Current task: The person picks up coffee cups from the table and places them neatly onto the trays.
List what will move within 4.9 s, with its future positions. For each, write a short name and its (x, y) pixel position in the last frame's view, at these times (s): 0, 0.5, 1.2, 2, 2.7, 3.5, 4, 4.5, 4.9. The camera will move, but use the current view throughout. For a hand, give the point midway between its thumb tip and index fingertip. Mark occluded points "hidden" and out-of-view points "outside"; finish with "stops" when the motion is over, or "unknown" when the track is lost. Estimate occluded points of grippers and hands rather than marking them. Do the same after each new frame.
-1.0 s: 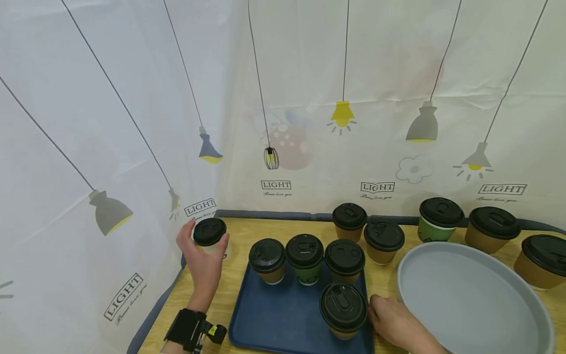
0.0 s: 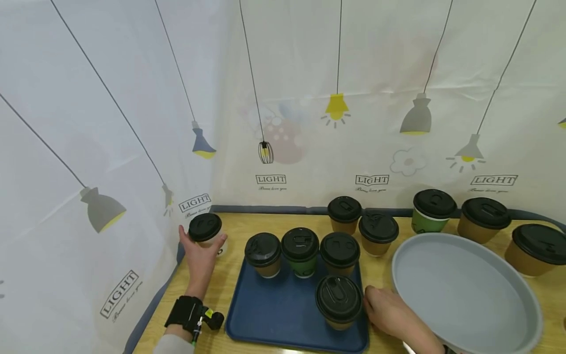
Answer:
white coffee cup with black lid: (207, 233) (208, 234) (204, 232) (214, 226) (232, 239) (269, 269) (286, 284) (292, 290) (294, 293)
left hand: (207, 226) (210, 226) (208, 225) (218, 220) (236, 233) (273, 260) (288, 272) (293, 278) (295, 280)

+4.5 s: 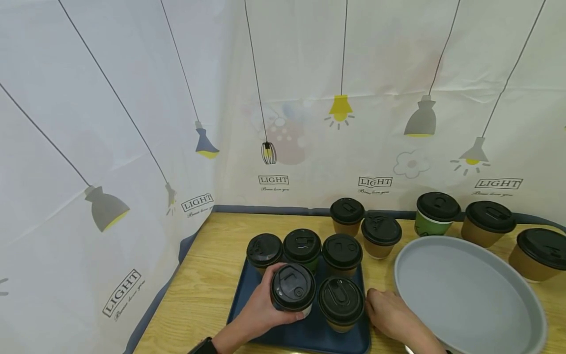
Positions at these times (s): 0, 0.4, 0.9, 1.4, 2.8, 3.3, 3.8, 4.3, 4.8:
white coffee cup with black lid: (294, 291) (296, 294) (276, 268) stops
blue rectangular tray: (301, 327) (301, 327) (301, 327) (296, 330) (275, 300) stops
left hand: (295, 279) (297, 282) (288, 279) (246, 271) (224, 256) (327, 277) (370, 246) (375, 234) (380, 233)
right hand: (364, 302) (364, 302) (364, 302) (363, 301) (347, 274) (420, 276) (421, 292) stops

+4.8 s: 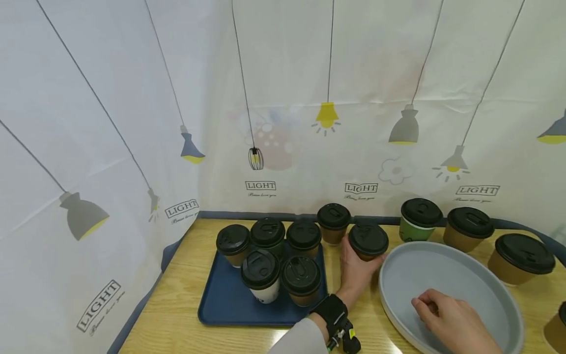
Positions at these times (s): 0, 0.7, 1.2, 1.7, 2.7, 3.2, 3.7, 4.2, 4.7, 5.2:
brown coffee cup with black lid: (368, 243) (370, 250) (347, 259) (318, 262) (227, 258) (207, 267) (219, 272) (221, 275) (222, 280) (223, 281)
left hand: (366, 238) (369, 244) (349, 253) (319, 255) (235, 254) (211, 258) (222, 264) (224, 268) (224, 273) (207, 288)
right hand: (408, 299) (403, 296) (374, 295) (339, 296) (328, 298) stops

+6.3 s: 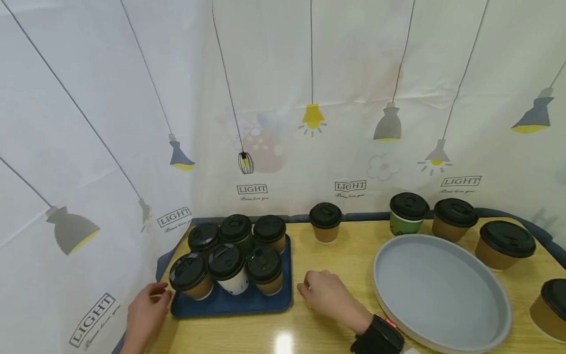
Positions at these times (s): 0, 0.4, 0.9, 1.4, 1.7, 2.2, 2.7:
round gray tray: (441, 292) (441, 292) (441, 292) (441, 292) (440, 293) (424, 295) (409, 297)
left hand: (175, 281) (188, 263) (276, 259) (301, 272) (303, 275) (311, 280) (337, 273)
right hand: (304, 285) (362, 264) (453, 251) (478, 263) (481, 267) unknown

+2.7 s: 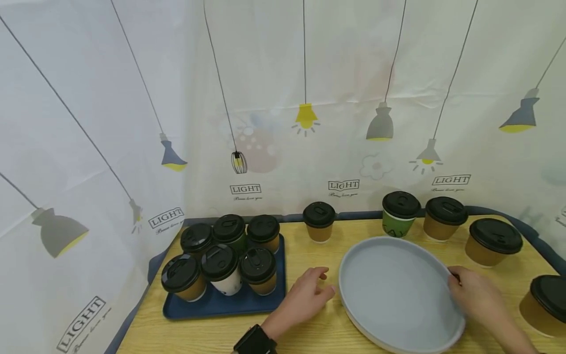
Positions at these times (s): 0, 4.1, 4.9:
round gray tray: (402, 294) (388, 292) (388, 292)
brown coffee cup with black lid: (546, 306) (486, 258) (412, 241)
right hand: (441, 269) (484, 236) (407, 229)

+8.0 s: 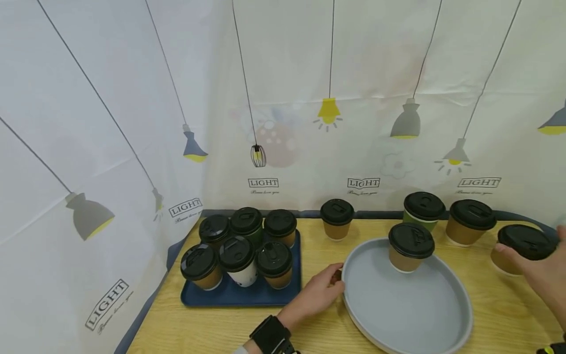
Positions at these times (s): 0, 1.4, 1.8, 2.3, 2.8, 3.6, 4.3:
brown coffee cup with black lid: (522, 248) hidden (517, 247) (497, 255) (474, 262) (453, 269) (447, 275)

